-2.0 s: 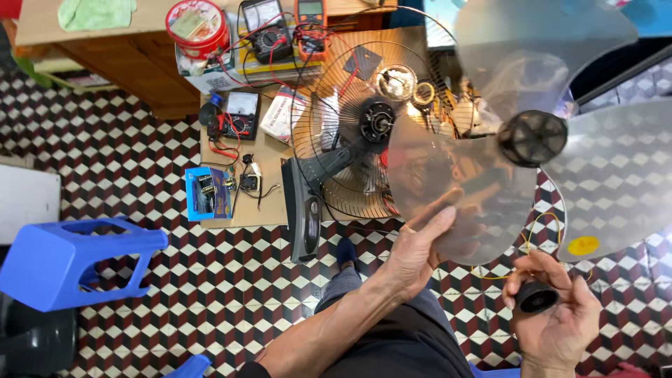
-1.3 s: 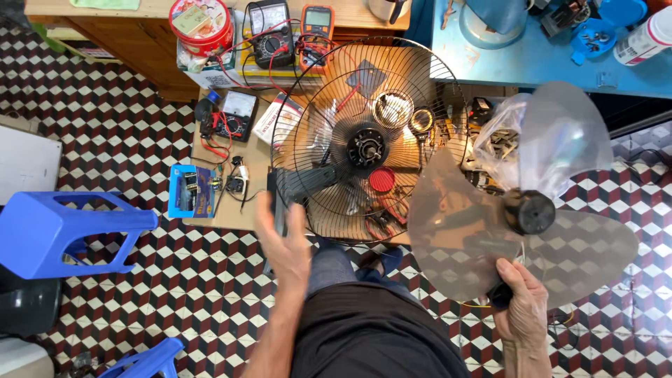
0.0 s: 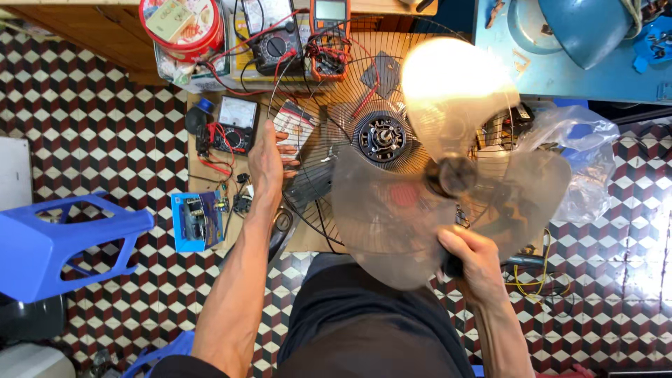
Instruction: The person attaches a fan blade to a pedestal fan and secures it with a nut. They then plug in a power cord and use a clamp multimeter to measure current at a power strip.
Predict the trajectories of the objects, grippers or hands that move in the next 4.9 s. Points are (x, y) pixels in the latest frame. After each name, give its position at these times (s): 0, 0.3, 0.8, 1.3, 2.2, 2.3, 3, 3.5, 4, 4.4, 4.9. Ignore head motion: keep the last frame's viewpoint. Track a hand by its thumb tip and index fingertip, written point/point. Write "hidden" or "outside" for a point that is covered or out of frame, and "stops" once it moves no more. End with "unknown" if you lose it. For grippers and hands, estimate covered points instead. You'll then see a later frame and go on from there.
translucent three-blade fan propeller: (453, 175) (429, 144) (414, 131) (394, 110) (386, 117) (389, 118) (345, 110) (390, 137) (390, 138) (389, 134) (391, 130)
black blade nut: (453, 266) (443, 232) (432, 217) (441, 212) (460, 203) (450, 207) (379, 212) (405, 228) (403, 226) (404, 222) (399, 220)
dark fan body with wire rear guard: (368, 152) (361, 149) (353, 152) (372, 156) stops
left hand: (265, 125)/(287, 136) (262, 123)/(284, 139) (260, 122)/(275, 139) (414, 138)/(364, 97) (350, 139)/(394, 85) (352, 139)/(398, 84) (311, 112)/(331, 67) (361, 137)/(382, 108) (362, 137)/(381, 107) (362, 132)/(382, 102) (365, 121)/(386, 102)
right hand: (446, 236)/(435, 239) (430, 205)/(424, 217) (420, 194)/(411, 202) (382, 177)/(373, 183) (436, 180)/(424, 169) (424, 188)/(411, 178) (362, 184)/(351, 175) (394, 199)/(386, 190) (393, 200)/(385, 189) (394, 195)/(386, 185) (388, 191)/(378, 184)

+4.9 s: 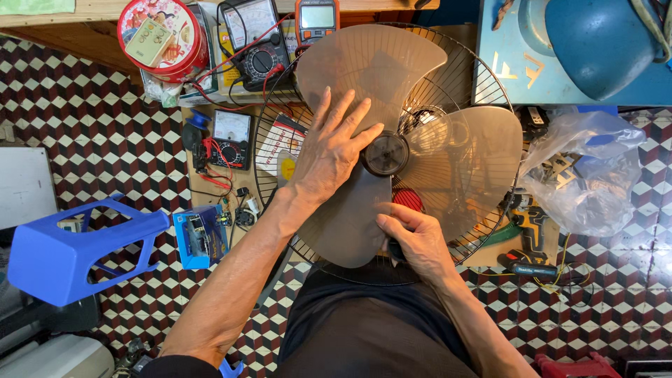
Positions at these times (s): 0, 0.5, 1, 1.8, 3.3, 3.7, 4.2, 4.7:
translucent three-blade fan propeller: (385, 153) (388, 155) (384, 155) (384, 156) (327, 140) (387, 158) stops
black blade nut: (396, 250) (391, 247) (396, 248) (417, 247) (369, 226) (394, 258) (390, 258) (387, 257)
left hand: (357, 145)/(379, 124) (385, 180)/(374, 130) (384, 180)/(370, 135) (390, 180)/(369, 134) (335, 169)/(308, 117) (387, 183)/(377, 133) (385, 186)/(377, 136) (382, 184)/(376, 137)
right hand: (384, 220)/(374, 209) (377, 220)/(374, 223) (380, 226)/(373, 223) (396, 225)/(383, 218) (343, 221)/(334, 206) (383, 230)/(375, 215) (380, 231)/(372, 214) (374, 229)/(366, 216)

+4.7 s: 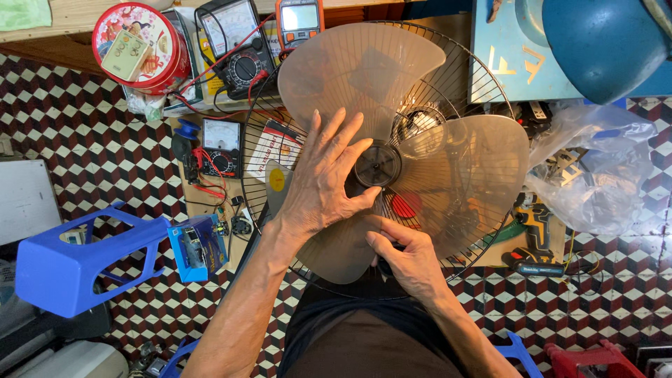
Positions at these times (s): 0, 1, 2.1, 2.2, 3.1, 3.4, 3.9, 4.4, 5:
translucent three-blade fan propeller: (378, 165) (376, 168) (381, 162) (382, 160) (388, 135) stops
black blade nut: (385, 266) (385, 268) (454, 211) (440, 192) (390, 142) (383, 142) (384, 143) (381, 144) (380, 151)
left hand: (376, 191)/(367, 142) (379, 192)/(367, 138) (380, 185)/(366, 143) (381, 185)/(367, 142) (372, 175)/(359, 133) stops
right hand: (370, 237)/(362, 223) (368, 239)/(357, 231) (474, 195)/(445, 181) (455, 177)/(439, 159) (376, 165)/(381, 132) (370, 167)/(367, 133) (371, 172)/(369, 126) (376, 170)/(363, 130) (370, 135)/(356, 110)

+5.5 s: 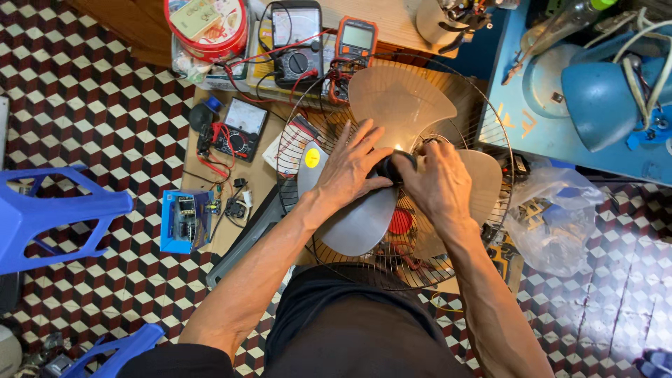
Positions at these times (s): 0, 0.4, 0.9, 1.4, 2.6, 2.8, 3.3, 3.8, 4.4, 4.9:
translucent three-blade fan propeller: (391, 163) (390, 165) (387, 169) (383, 170) (397, 182) (398, 185) (399, 177) (406, 219) (399, 180) (404, 185)
black blade nut: (397, 167) (397, 168) (388, 169) (384, 169) (404, 186) (405, 191) (405, 181) (413, 231) (409, 188) (415, 200)
dark fan body with wire rear guard: (374, 189) (374, 189) (374, 189) (374, 189) (374, 189) (372, 211) (365, 202) (378, 227) (362, 197) (361, 201)
left hand: (387, 186)/(388, 150) (389, 188)/(390, 148) (376, 243)/(370, 197) (338, 207)/(335, 149) (266, 250)/(233, 231) (287, 262)/(256, 246) (287, 254)/(260, 228) (301, 284)/(288, 262) (300, 251)/(289, 241) (305, 246)/(288, 234)
right hand: (401, 159)/(421, 153) (403, 176)/(422, 151) (382, 175)/(407, 169) (387, 182)/(403, 164) (496, 217)/(508, 210) (468, 234)/(478, 225) (480, 266)/(476, 248) (441, 307)/(416, 284) (442, 272)/(416, 254) (429, 299)/(417, 286)

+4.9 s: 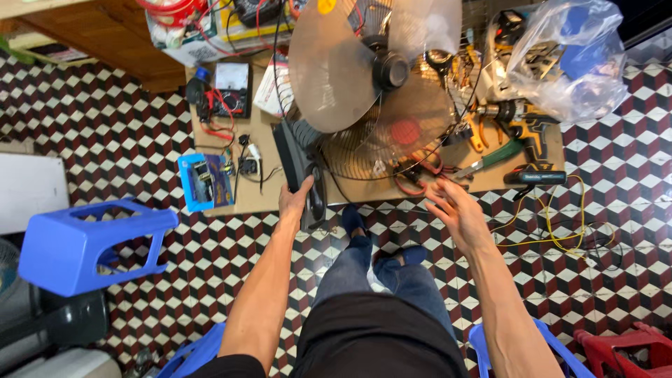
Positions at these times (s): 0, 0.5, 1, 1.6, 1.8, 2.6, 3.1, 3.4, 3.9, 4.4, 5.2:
translucent three-blade fan propeller: (384, 69) (375, 93) stops
dark fan body with wire rear guard: (352, 110) (340, 120) stops
black and yellow power cord: (562, 231) (562, 231) (562, 231) (555, 245) (553, 244) (514, 237) (470, 231) (480, 258) (626, 280) (654, 232) (638, 146)
left hand: (314, 175)/(298, 175) (288, 224)/(294, 224) (317, 228)/(304, 216) (341, 266)/(326, 263) (374, 212)/(357, 204) (360, 236)/(346, 237) (645, 319)/(635, 328) (469, 299)/(485, 307) outside outside outside
right hand: (450, 183)/(438, 181) (487, 296)/(480, 288) (480, 319)/(473, 315) (471, 306)/(465, 301) (467, 319)/(463, 315) (613, 312)/(595, 301) (572, 350)/(524, 313) outside outside/(648, 351) outside outside

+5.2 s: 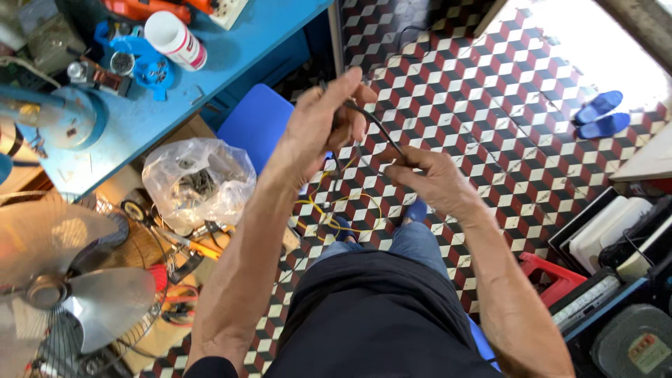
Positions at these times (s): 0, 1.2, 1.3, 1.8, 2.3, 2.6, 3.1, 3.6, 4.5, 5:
black and yellow power cord: (357, 158) (364, 152) (360, 148) (376, 139) (355, 150) (364, 131) (346, 165) (410, 120) (350, 109) (341, 66)
left hand: (351, 74)/(368, 104) (294, 274)/(307, 285) (296, 271)/(301, 278) (354, 86)/(369, 86) (302, 264)/(305, 258) (332, 190)/(323, 180) (259, 276)/(270, 279) (344, 137)/(366, 146) (313, 99)/(337, 120) (351, 91)/(347, 59)
right hand: (392, 170)/(384, 161) (423, 16)/(403, 43) (418, 22)/(390, 57) (394, 169)/(379, 165) (414, 7)/(387, 25) (372, 85)/(360, 89) (417, 42)/(415, 44) (404, 88)/(395, 111) (387, 96)/(378, 99) (399, 83)/(392, 85)

